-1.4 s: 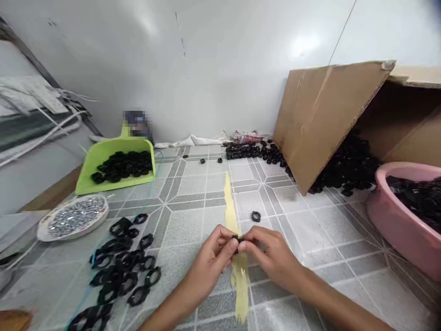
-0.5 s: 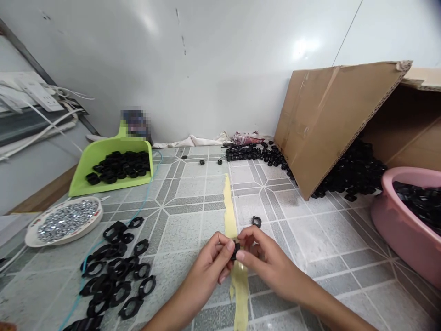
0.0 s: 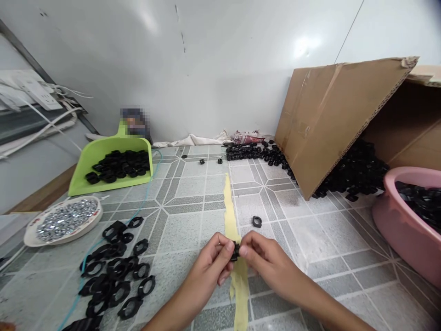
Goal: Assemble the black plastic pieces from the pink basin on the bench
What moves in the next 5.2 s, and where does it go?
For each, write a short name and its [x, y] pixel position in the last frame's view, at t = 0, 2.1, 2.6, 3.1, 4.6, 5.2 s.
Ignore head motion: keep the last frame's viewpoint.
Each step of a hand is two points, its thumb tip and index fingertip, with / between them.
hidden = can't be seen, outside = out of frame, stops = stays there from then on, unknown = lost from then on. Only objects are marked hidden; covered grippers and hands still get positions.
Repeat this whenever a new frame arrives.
black oval plastic ring: hidden hidden hidden [227, 247] [218, 228] [226, 242]
small black plastic insert: hidden hidden hidden hidden [243, 171] [232, 241]
right hand: [239, 247]/[241, 260] [323, 291]/[324, 269] outside unknown

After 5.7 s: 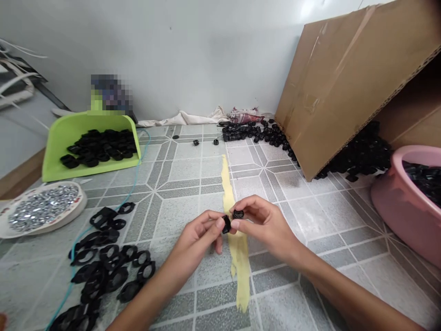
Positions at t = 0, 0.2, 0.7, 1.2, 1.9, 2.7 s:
small black plastic insert: [238, 214] [227, 219] [228, 223] [233, 223] [237, 226] [230, 221]
right hand: [231, 224]/[233, 213] [227, 228]/[221, 210] [232, 228]/[217, 217] [234, 217]/[233, 234] [235, 232]/[237, 221] [229, 231]/[223, 223]

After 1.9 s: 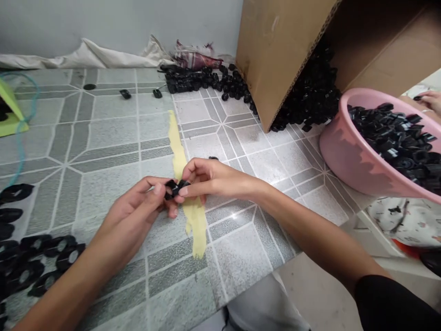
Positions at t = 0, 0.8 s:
small black plastic insert: [181, 187] [172, 182]
right hand: [177, 193]/[182, 181] [167, 192]/[159, 186]

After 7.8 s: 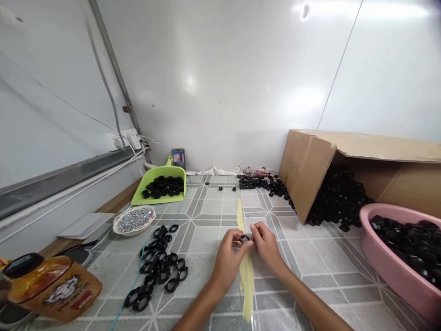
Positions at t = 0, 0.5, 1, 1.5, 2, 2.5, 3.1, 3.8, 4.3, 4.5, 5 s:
small black plastic ring: [245, 238] [231, 228] [237, 233] [244, 239] [246, 243] [248, 243] [246, 244] [248, 246] [247, 246] [245, 247] [249, 248]
small black plastic insert: [234, 188] [233, 187] [250, 235] [248, 239] [248, 242] [249, 243] [247, 243] [249, 246] stops
left hand: [251, 242]/[247, 237] [236, 230]/[235, 228] [244, 232]/[246, 234] [244, 231]/[244, 241] [246, 235]/[245, 245] [247, 236]/[246, 248] [245, 234]/[244, 247] [249, 237]/[248, 249] [248, 236]/[245, 248] [246, 236]/[245, 247] [250, 237]/[247, 249]
right hand: [252, 224]/[253, 235] [230, 185]/[233, 183] [251, 236]/[249, 232] [247, 243]/[245, 238] [252, 247]/[245, 245] [249, 238]/[250, 248] [247, 245]/[246, 249] [251, 243]/[255, 255] [252, 248]/[252, 256] [252, 251]/[245, 252] [252, 240]/[255, 265]

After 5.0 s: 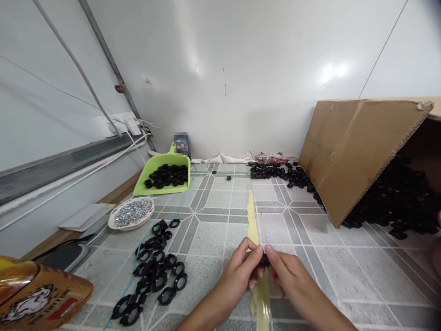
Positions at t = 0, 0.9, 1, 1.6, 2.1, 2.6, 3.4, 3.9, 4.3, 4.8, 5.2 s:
small black plastic ring: [263, 260] [261, 250] [261, 251] [260, 254] [262, 259] [259, 253] [239, 235] [260, 256] [265, 255] [260, 255] [269, 266]
small black plastic insert: [265, 260] [262, 247] [262, 250] [261, 253] [264, 259] [256, 231] [249, 215] [264, 255] [268, 254] [262, 254] [271, 266]
left hand: [264, 246]/[259, 259] [257, 240]/[260, 253] [258, 241]/[260, 255] [258, 241]/[258, 256] [261, 243]/[260, 259] [259, 240]/[260, 255] [240, 226]/[239, 233] [261, 244]/[260, 257] [265, 245]/[263, 258] [260, 241]/[260, 255] [268, 249]/[265, 264]
right hand: [266, 247]/[271, 281] [265, 247]/[261, 244] [262, 252]/[261, 251] [264, 257]/[257, 252] [265, 248]/[269, 274] [265, 245]/[269, 264] [246, 220]/[245, 215] [259, 259]/[260, 255] [264, 258]/[260, 250] [267, 259]/[257, 246] [270, 250]/[272, 280]

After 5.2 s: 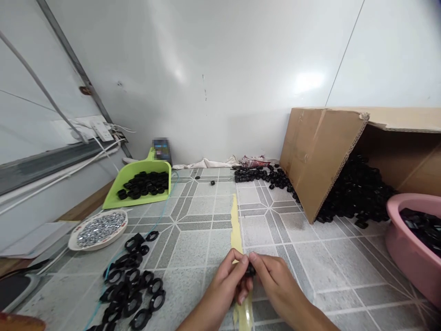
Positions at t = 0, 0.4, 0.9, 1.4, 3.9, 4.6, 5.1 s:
small black plastic ring: [249, 269] [245, 263] [245, 261] [242, 259] [247, 269] hidden hidden
small black plastic insert: [251, 269] [245, 263] [245, 260] [244, 258] [250, 268] hidden hidden
left hand: [248, 253]/[247, 268] [245, 249]/[247, 265] [243, 248]/[245, 263] [242, 246]/[244, 260] [247, 273]/[242, 258] [262, 282]/[261, 280] [254, 272]/[254, 273]
right hand: [250, 254]/[254, 283] [248, 253]/[250, 281] [248, 254]/[256, 275] [246, 260]/[242, 259] [242, 268]/[243, 265] outside [315, 219]/[318, 214]

